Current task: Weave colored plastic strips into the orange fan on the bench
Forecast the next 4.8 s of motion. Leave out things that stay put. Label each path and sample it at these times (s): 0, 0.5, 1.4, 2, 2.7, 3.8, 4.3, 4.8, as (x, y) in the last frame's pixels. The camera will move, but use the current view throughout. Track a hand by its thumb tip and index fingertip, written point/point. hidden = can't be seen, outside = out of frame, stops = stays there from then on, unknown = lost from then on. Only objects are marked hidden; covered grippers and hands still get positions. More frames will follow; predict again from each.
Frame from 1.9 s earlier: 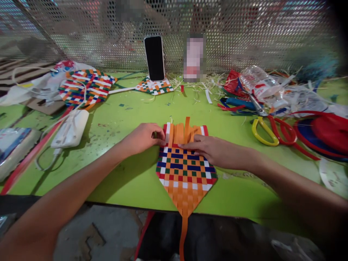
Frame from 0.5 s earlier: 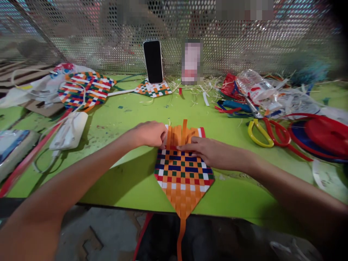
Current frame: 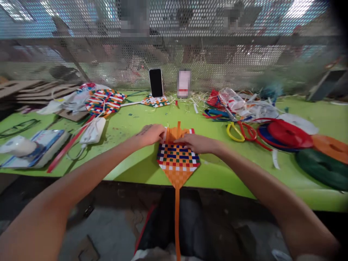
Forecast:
orange woven fan with multicolored strips: (178, 157) (179, 158) (180, 159) (181, 157) (180, 158) (180, 159) (191, 161) (182, 161)
left hand: (161, 142)/(163, 141) (172, 155)/(167, 141) (172, 155)/(173, 142) (170, 151)/(173, 145) (177, 155)/(174, 145) (187, 126)/(182, 110) unknown
right hand: (187, 147)/(174, 144) (189, 148)/(186, 140) (192, 152)/(187, 144) (191, 151)/(188, 145) (187, 132)/(192, 135) (191, 129)/(195, 134) (193, 128)/(194, 131) (199, 123)/(201, 128)

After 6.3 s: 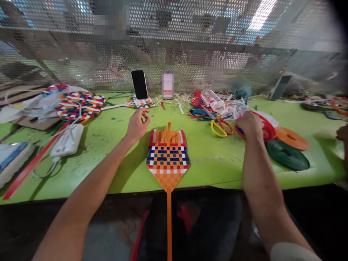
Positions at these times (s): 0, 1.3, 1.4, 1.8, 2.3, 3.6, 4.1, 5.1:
scissors with yellow and red handles: (220, 126) (219, 126) (219, 126) (244, 93) hidden (214, 146) (216, 144) (223, 134)
red plastic strip: (239, 129) (169, 145) (169, 144) (176, 138) (168, 131) (148, 128) (151, 122) (161, 106)
left hand: (149, 117)/(149, 113) (117, 141)/(121, 144) (110, 142)/(120, 144) (108, 144)/(120, 143) (114, 140)/(117, 137) (81, 127)/(92, 121) unknown

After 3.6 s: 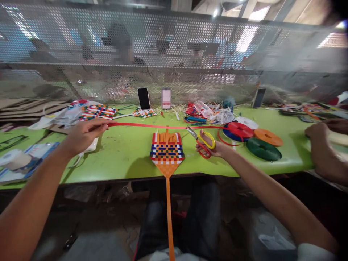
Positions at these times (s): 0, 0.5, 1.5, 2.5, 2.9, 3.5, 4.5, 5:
scissors with yellow and red handles: (203, 142) (205, 141) (205, 131) stops
red plastic strip: (152, 126) (156, 121) (162, 111) (194, 121) (204, 117) (202, 130) stops
right hand: (198, 132)/(197, 145) (198, 135)/(202, 144) (185, 128)/(184, 128) (176, 123)/(177, 124) (178, 131)/(180, 130) (176, 131)/(174, 131) (176, 133)/(175, 135) (177, 133)/(176, 136)

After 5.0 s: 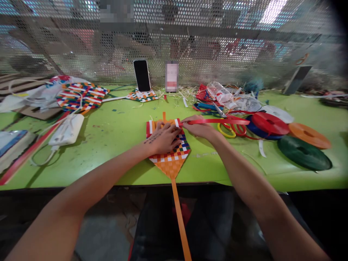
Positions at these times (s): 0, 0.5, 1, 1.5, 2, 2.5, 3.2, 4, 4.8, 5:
red plastic strip: (216, 121) (215, 120) (216, 119) (217, 114) (218, 114) (217, 118) (216, 122) (218, 116) stops
right hand: (183, 125)/(181, 128) (183, 123)/(179, 122) (184, 122)/(180, 122) (185, 125)/(185, 124) (184, 125)/(186, 125) (185, 122)/(184, 122) (185, 121)/(180, 120) (184, 124)/(186, 126) stops

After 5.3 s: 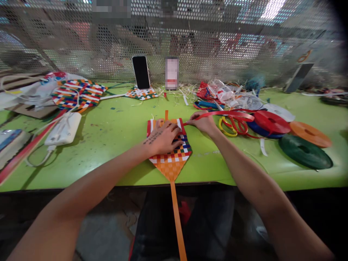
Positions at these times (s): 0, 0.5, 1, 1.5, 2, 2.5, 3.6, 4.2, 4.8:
right hand: (182, 122)/(190, 123) (186, 119)/(190, 121) (186, 117)/(190, 119) (180, 116)/(188, 120) (182, 118)/(184, 121) (186, 125)/(182, 123) (182, 120)/(185, 122) (179, 121)/(184, 123) (181, 117)/(185, 120)

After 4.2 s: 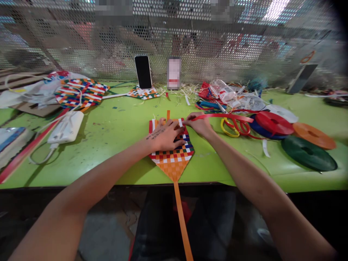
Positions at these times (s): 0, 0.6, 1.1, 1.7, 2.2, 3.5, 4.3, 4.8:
red plastic strip: (220, 115) (221, 114) (220, 115) (223, 108) (223, 112) (222, 116) stops
left hand: (186, 142)/(184, 132) (186, 142)/(185, 131) (186, 142)/(184, 130) (185, 142)/(184, 131) (184, 133)/(179, 125) (179, 127)/(174, 120) (180, 129)/(173, 121) (180, 130)/(173, 122)
right hand: (181, 121)/(186, 123) (182, 117)/(187, 120) (179, 119)/(185, 122) (186, 123)/(180, 124) (185, 126)/(178, 125) stops

